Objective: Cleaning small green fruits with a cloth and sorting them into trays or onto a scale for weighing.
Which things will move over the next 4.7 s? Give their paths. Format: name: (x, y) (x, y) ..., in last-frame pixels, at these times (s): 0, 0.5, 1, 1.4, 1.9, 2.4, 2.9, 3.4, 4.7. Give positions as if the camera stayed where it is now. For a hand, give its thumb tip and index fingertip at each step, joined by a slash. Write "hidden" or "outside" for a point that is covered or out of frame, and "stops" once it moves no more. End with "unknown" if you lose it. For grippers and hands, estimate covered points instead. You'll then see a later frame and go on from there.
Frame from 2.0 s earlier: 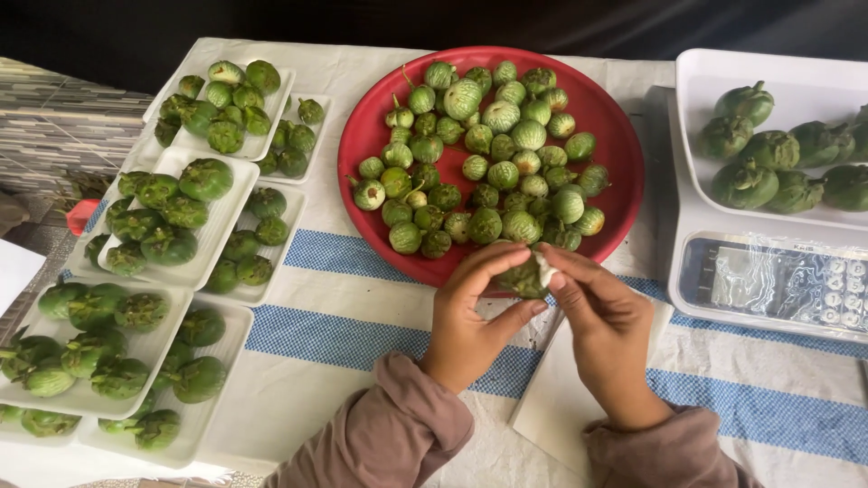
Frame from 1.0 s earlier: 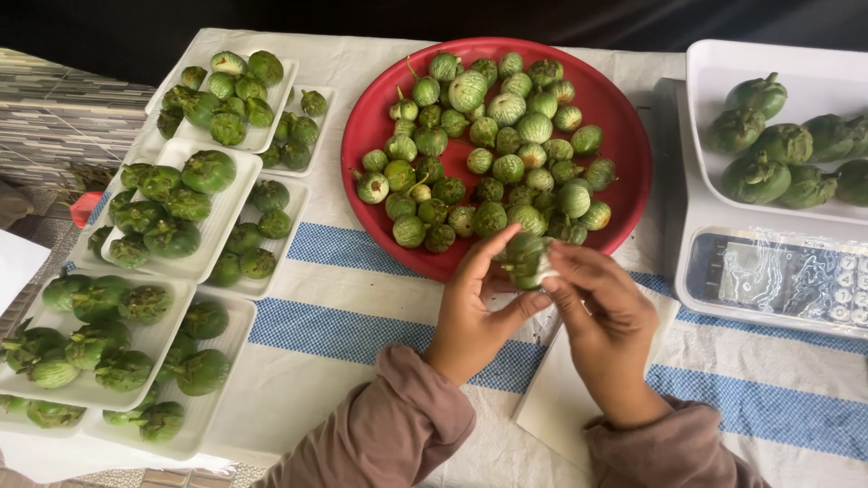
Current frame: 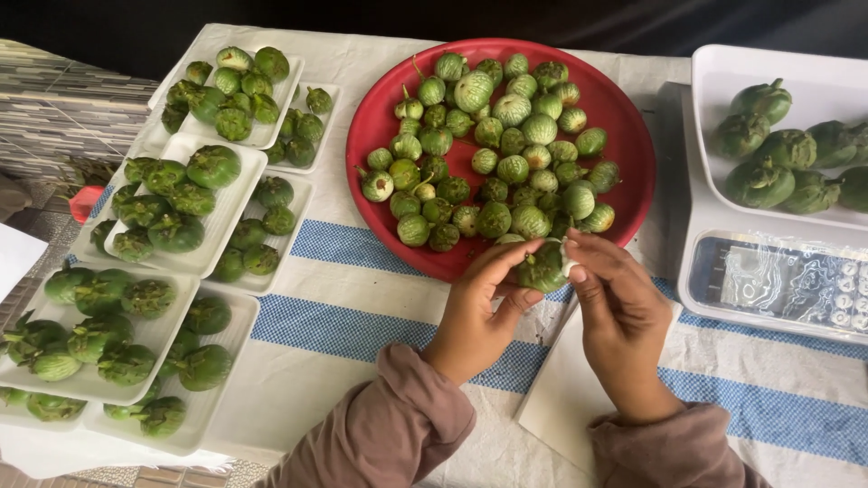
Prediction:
round green eggplant: (541, 267) (553, 274) (526, 265) (536, 272) (526, 263) (536, 275) (529, 273) (526, 270) (520, 296)
small crumpled white tissue: (568, 259) (580, 253) (546, 264) (560, 261) (542, 262) (565, 254) (564, 259) hidden (507, 254)
left hand: (540, 286)/(538, 237) (542, 286)/(550, 244) (546, 295)/(524, 232) (559, 295)/(542, 235) (549, 295)/(529, 236) (542, 292)/(535, 241) (549, 300)/(526, 254) (551, 303)/(523, 242) (507, 254)/(520, 244)
right hand: (572, 262)/(566, 249) (593, 254)/(578, 237) (559, 268)/(554, 249) (566, 264)/(562, 242) (545, 272)/(546, 253) (576, 257)/(561, 238) (568, 266)/(546, 256) (558, 273)/(533, 266) (527, 318)/(529, 267)

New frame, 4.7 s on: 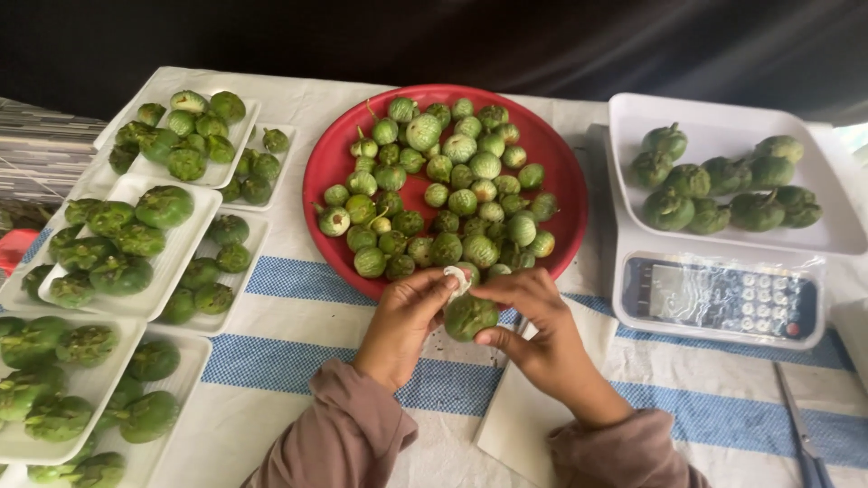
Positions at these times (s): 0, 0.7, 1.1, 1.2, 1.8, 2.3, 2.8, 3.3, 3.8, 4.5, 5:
round green eggplant: (469, 317) (628, 206) (709, 148) (709, 148) (709, 148) (709, 148) (709, 148) (709, 148) (709, 148) hidden hidden
round green eggplant: hidden hidden hidden hidden hidden (488, 281) (487, 288) (487, 292) (483, 297) (467, 275) (477, 289)
small crumpled white tissue: (457, 279) (457, 296) (451, 298) (443, 299) (423, 284) (436, 278) (457, 269) (460, 278) (462, 276) (439, 268) (464, 271)
left hand: (456, 279)/(468, 269) (468, 302)/(478, 288) (455, 298)/(454, 297) (453, 290)/(451, 298) (421, 264)/(437, 254) (444, 278)/(445, 246) (441, 265)/(469, 266) (457, 277)/(481, 257) (456, 279)/(475, 259) (439, 266)/(445, 250) (459, 281)/(463, 254)
right hand: (476, 337)/(476, 290) (706, 136)/(739, 112) (550, 137)/(549, 121) (510, 146)/(510, 141) (463, 167)/(493, 163) (498, 304)/(503, 254) (483, 314)/(508, 262) (492, 315)/(493, 259) (468, 322)/(495, 270) (470, 300)/(485, 265) (461, 309)/(499, 278)

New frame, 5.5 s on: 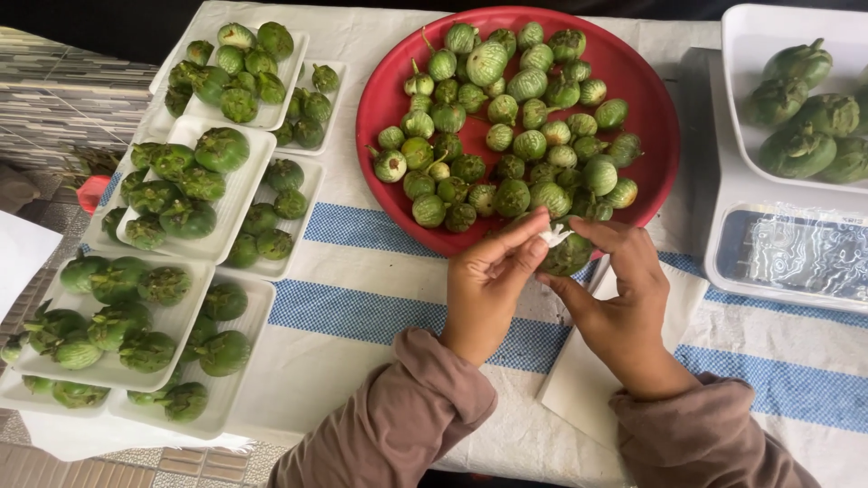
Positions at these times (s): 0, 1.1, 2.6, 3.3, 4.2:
small crumpled white tissue: (553, 237) (526, 218) (540, 228) (549, 227) (537, 229)
left hand: (546, 247)/(548, 215) (526, 229)/(538, 220) (533, 241)/(540, 219) (544, 241)/(540, 212) (540, 244)/(547, 251)
right hand: (540, 273)/(582, 226) (547, 272)/(588, 232) (538, 282)/(586, 228) (533, 282)/(579, 232) (540, 273)/(600, 219)

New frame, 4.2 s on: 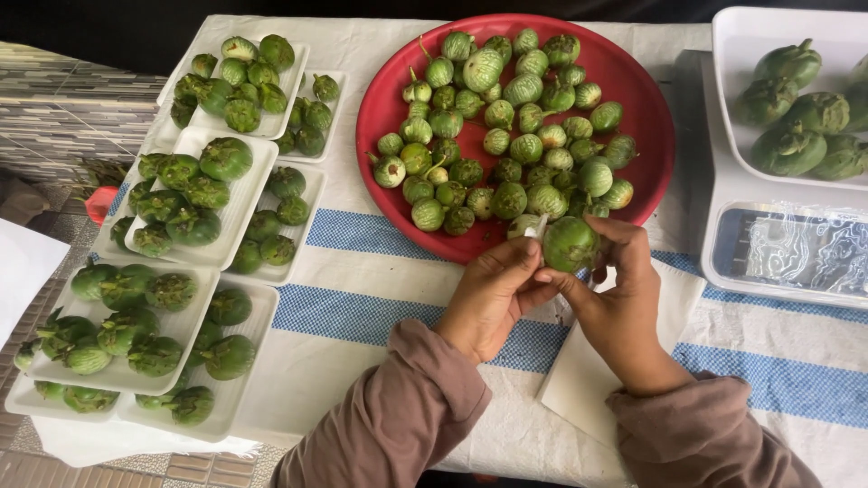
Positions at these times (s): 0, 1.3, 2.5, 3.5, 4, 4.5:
round green eggplant: (570, 244) (552, 228) (560, 249) (537, 226) (553, 243) (552, 242)
small crumpled white tissue: (533, 230) (583, 254) (578, 220) (572, 250) (583, 239) (584, 241)
left hand: (536, 246)/(544, 252) (547, 257)/(535, 190) (573, 282)/(555, 213) (545, 255)/(524, 201) (564, 271)/(547, 215) (562, 269)/(546, 215)
right hand: (537, 274)/(595, 219) (560, 257)/(577, 218) (600, 250)/(587, 222) (573, 253)/(566, 213) (580, 246)/(584, 223) (585, 245)/(585, 233)

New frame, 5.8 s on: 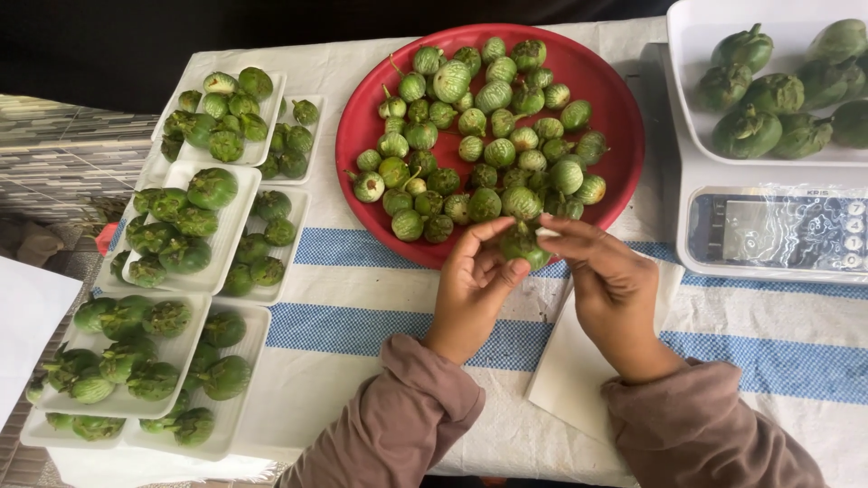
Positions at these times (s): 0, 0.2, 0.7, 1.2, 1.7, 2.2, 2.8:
left hand: (526, 268)/(511, 225) (536, 272)/(522, 220) (527, 265)/(504, 215) (545, 271)/(524, 222) (533, 270)/(516, 222) (552, 277)/(520, 215) (543, 278)/(512, 219)
right hand: (557, 242)/(537, 240) (567, 235)/(551, 219) (541, 254)/(531, 239) (554, 246)/(526, 241) (564, 241)/(548, 225) (555, 249)/(524, 252) (579, 251)/(551, 238)

